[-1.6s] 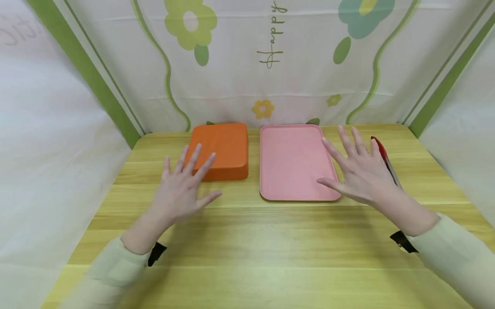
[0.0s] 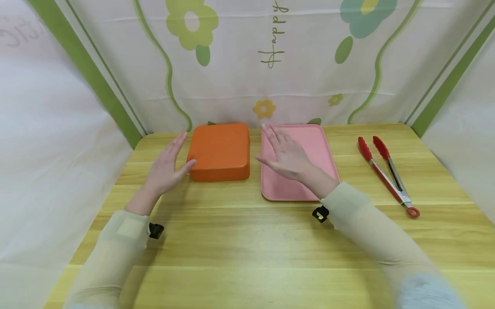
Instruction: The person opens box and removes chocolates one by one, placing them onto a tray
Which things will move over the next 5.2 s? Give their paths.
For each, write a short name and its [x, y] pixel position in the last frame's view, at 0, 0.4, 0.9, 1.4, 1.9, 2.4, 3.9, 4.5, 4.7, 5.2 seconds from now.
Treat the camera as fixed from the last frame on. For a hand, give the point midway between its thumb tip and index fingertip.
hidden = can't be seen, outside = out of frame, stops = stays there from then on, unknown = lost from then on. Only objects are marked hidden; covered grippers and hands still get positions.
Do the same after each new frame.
right hand: [260, 140] [252, 139] [246, 144] [242, 148] [239, 149] unknown

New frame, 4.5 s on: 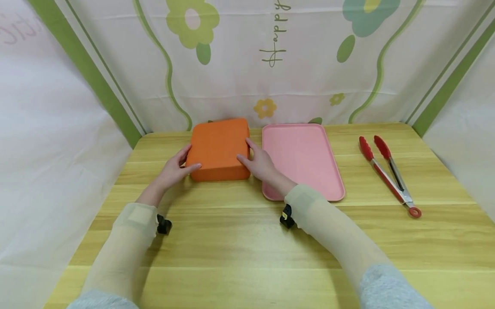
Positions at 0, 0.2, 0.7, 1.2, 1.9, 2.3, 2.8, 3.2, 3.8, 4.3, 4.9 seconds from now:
orange square lid: [219, 144] [219, 144] [218, 144] [217, 143] [215, 142] [217, 146] [218, 156] [217, 172] [216, 190] [215, 202] [216, 212]
left hand: [193, 153] [193, 154] [192, 152] [188, 148] [185, 148] [185, 151] [185, 158] [184, 169] [182, 184] [182, 194] [183, 204]
right hand: [241, 145] [241, 145] [242, 144] [240, 141] [241, 138] [244, 140] [246, 148] [246, 157] [247, 173] [246, 185] [248, 196]

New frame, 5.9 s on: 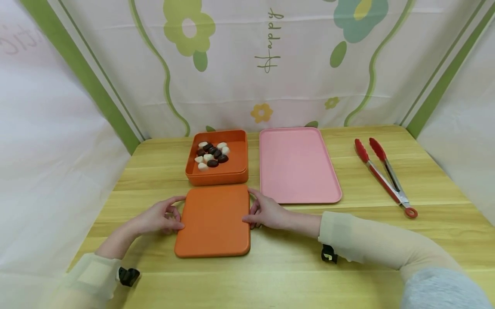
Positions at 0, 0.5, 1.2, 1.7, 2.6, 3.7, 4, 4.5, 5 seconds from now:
left hand: [183, 212] [183, 213] [183, 213] [181, 208] [186, 163] unknown
right hand: [244, 204] [244, 204] [244, 206] [247, 204] [279, 182] [333, 163] [349, 161] [378, 158] [385, 166]

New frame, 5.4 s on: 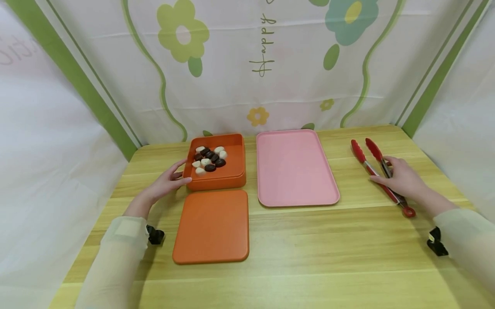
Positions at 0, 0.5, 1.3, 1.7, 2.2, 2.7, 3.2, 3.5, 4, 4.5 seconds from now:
red-tipped metal tongs: [379, 171] [380, 164] [356, 148] [337, 148] [318, 142] [298, 140] [283, 142] [275, 139] [254, 142] [239, 152]
right hand: [381, 167] [384, 166] [362, 149] [343, 151] [324, 145] [305, 141] [289, 143] [281, 140] [260, 144] [242, 153]

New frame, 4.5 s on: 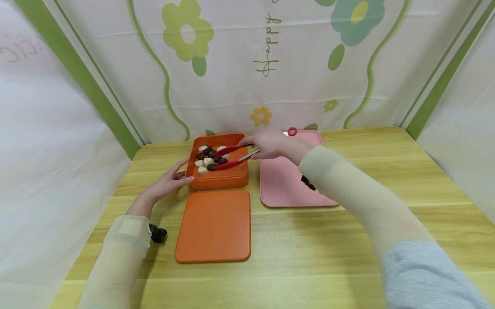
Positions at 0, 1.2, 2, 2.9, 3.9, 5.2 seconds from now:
red-tipped metal tongs: [243, 152] [236, 160] [235, 158] [261, 145] [303, 134] [296, 139]
dark oval chocolate: [212, 167] [211, 169] [211, 166] [229, 153] [270, 137] [272, 142]
right hand: [245, 153] [237, 160] [237, 158] [264, 146] [309, 136] [300, 140]

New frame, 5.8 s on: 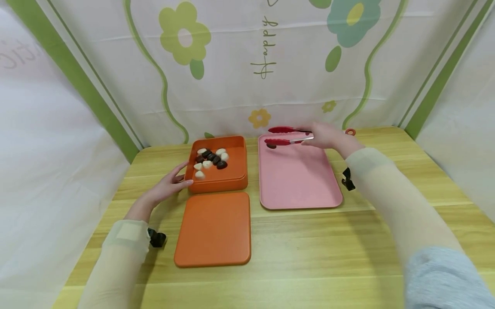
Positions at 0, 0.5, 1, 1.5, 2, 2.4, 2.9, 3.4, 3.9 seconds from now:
red-tipped metal tongs: [295, 136] [288, 128] [265, 141] [250, 150] [245, 156] [242, 156] [239, 159] [240, 158] [250, 150]
right hand: [298, 136] [293, 128] [270, 141] [254, 151] [247, 156] [244, 156] [242, 159] [242, 159] [253, 151]

